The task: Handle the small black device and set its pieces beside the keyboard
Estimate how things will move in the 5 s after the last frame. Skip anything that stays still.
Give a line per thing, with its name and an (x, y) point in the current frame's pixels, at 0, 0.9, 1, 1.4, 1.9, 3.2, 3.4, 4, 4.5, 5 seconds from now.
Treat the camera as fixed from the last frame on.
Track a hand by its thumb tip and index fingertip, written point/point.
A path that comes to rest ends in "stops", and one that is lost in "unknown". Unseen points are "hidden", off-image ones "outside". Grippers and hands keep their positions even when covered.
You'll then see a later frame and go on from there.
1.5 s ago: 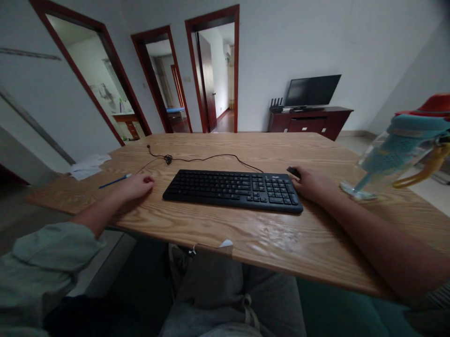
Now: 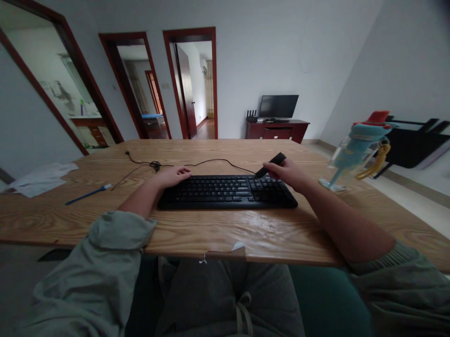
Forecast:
small black stick-shaped device: (271, 166) (285, 150) (270, 151) (256, 173) (262, 173) (262, 171) (263, 169) (259, 181) (260, 180) (257, 169)
black wired keyboard: (228, 191) (245, 185) (247, 182) stops
left hand: (192, 175)/(190, 174) (213, 202)/(209, 183) (220, 199)/(215, 179) (228, 181)/(229, 177) (228, 188)/(231, 188) (233, 190)/(236, 189) (236, 188)/(238, 188) stops
right hand: (264, 164)/(268, 170) (275, 148)/(276, 153) (263, 153)/(263, 155) (243, 174)/(247, 177) (250, 176)/(251, 177) (252, 175)/(256, 176) (251, 174)/(255, 175) (249, 188)/(248, 186) (250, 191)/(250, 186) (244, 173)/(246, 174)

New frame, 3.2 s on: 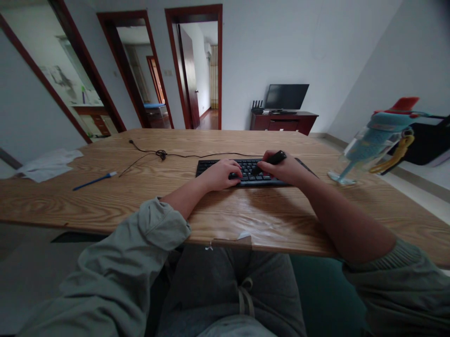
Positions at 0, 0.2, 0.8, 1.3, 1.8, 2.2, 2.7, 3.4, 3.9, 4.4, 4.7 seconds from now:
small black stick-shaped device: (271, 162) (271, 160) (267, 173) (269, 171) (265, 159) (263, 165) (248, 155) (241, 153) (243, 152) (237, 158) (240, 155)
left hand: (239, 181)/(242, 180) (242, 179)/(244, 179) (245, 181)/(246, 183) (246, 181)/(247, 182) (245, 179)/(247, 181) (245, 180)/(247, 180) (237, 170)/(235, 170) (218, 157)/(217, 158) (219, 157)/(218, 159) (223, 161)/(222, 162) (226, 166)/(227, 164)
right hand: (259, 166)/(263, 168) (259, 165)/(262, 166) (256, 179)/(255, 177) (258, 182)/(257, 177) (252, 163)/(253, 165) (250, 170)/(251, 171) (242, 158)/(242, 164) (233, 154)/(237, 162) (233, 157)/(240, 164) (227, 161)/(232, 167) (230, 158)/(233, 166)

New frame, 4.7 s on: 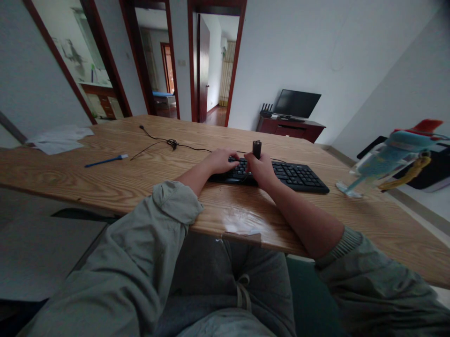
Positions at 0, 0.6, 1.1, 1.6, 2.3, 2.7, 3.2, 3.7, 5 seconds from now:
small black stick-shaped device: (256, 154) (273, 150) (271, 150) (277, 150) (275, 150) (266, 152) (262, 152) (259, 154) (238, 157)
left hand: (238, 163)/(239, 161) (244, 175)/(245, 171) (245, 183)/(250, 177) (246, 183)/(250, 176) (245, 176)/(248, 170) (248, 175)/(249, 170) (243, 173)/(245, 172) (245, 179)/(240, 174) (228, 163)/(228, 163)
right hand: (245, 155)/(247, 164) (260, 146)/(264, 155) (259, 148)/(261, 158) (264, 147)/(267, 157) (265, 144)/(266, 154) (256, 144)/(256, 156) (259, 152)/(258, 151) (254, 154)/(254, 151) (232, 166)/(230, 168)

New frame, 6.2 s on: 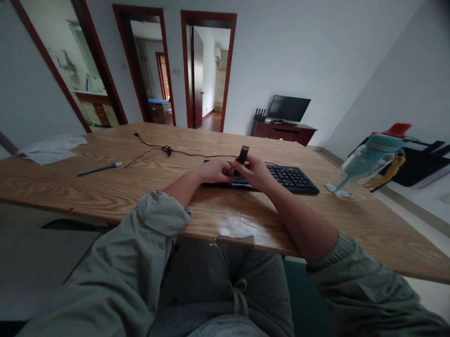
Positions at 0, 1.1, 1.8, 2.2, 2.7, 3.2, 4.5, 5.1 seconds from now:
small black stick-shaped device: (241, 159) (242, 161) (237, 163) (233, 163) (247, 159) (255, 169) (254, 190) (251, 180)
left hand: (232, 181)/(231, 181) (219, 177)/(219, 176) (218, 177)/(219, 176) (218, 177)/(219, 176) (218, 176)/(220, 176) (217, 177)/(219, 176) (218, 178)/(222, 176) (219, 178)/(223, 177)
right hand: (234, 164)/(234, 167) (233, 165)/(235, 172) (230, 168)/(229, 172) (226, 172)/(225, 173) (239, 167)/(239, 170) (244, 178)/(243, 176) (243, 193)/(240, 191) (241, 185)/(238, 181)

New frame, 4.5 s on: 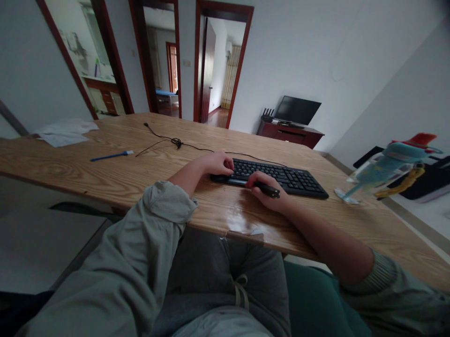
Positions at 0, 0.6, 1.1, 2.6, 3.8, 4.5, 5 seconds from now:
small black stick-shaped device: (266, 189) (264, 178) (292, 165) (264, 152) (266, 152) (263, 156) (258, 160)
left hand: (228, 174)/(231, 173) (229, 174)/(232, 174) (228, 174)/(232, 173) (240, 171)/(238, 171) (243, 169)/(239, 167) (243, 172)/(240, 171) (244, 175)/(243, 170)
right hand: (254, 191)/(251, 189) (252, 183)/(249, 178) (284, 157)/(274, 157) (253, 154)/(251, 158) (259, 150)/(255, 156) (256, 155)/(253, 156) (250, 167)/(244, 161)

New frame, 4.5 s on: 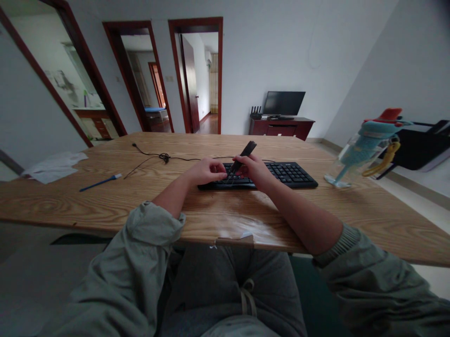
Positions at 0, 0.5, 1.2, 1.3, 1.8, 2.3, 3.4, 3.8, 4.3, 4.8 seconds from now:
small black stick-shaped device: (243, 157) (239, 162) (236, 162) (235, 163) (234, 163) (236, 162) (236, 167) (234, 175) (231, 204) (241, 188)
left hand: (227, 177)/(225, 176) (229, 180)/(229, 174) (225, 179)/(225, 173) (226, 183)/(224, 180) (225, 180)/(227, 181) (224, 180)/(225, 181) (222, 183)/(224, 184) (220, 181)/(220, 180) stops
right hand: (236, 158)/(234, 159) (233, 171)/(226, 165) (230, 170)/(229, 169) (230, 170)/(229, 170) (229, 169)/(228, 167) (229, 168)/(229, 169) (230, 174)/(232, 176) (227, 182)/(228, 181) (228, 200)/(226, 196) (233, 186)/(235, 182)

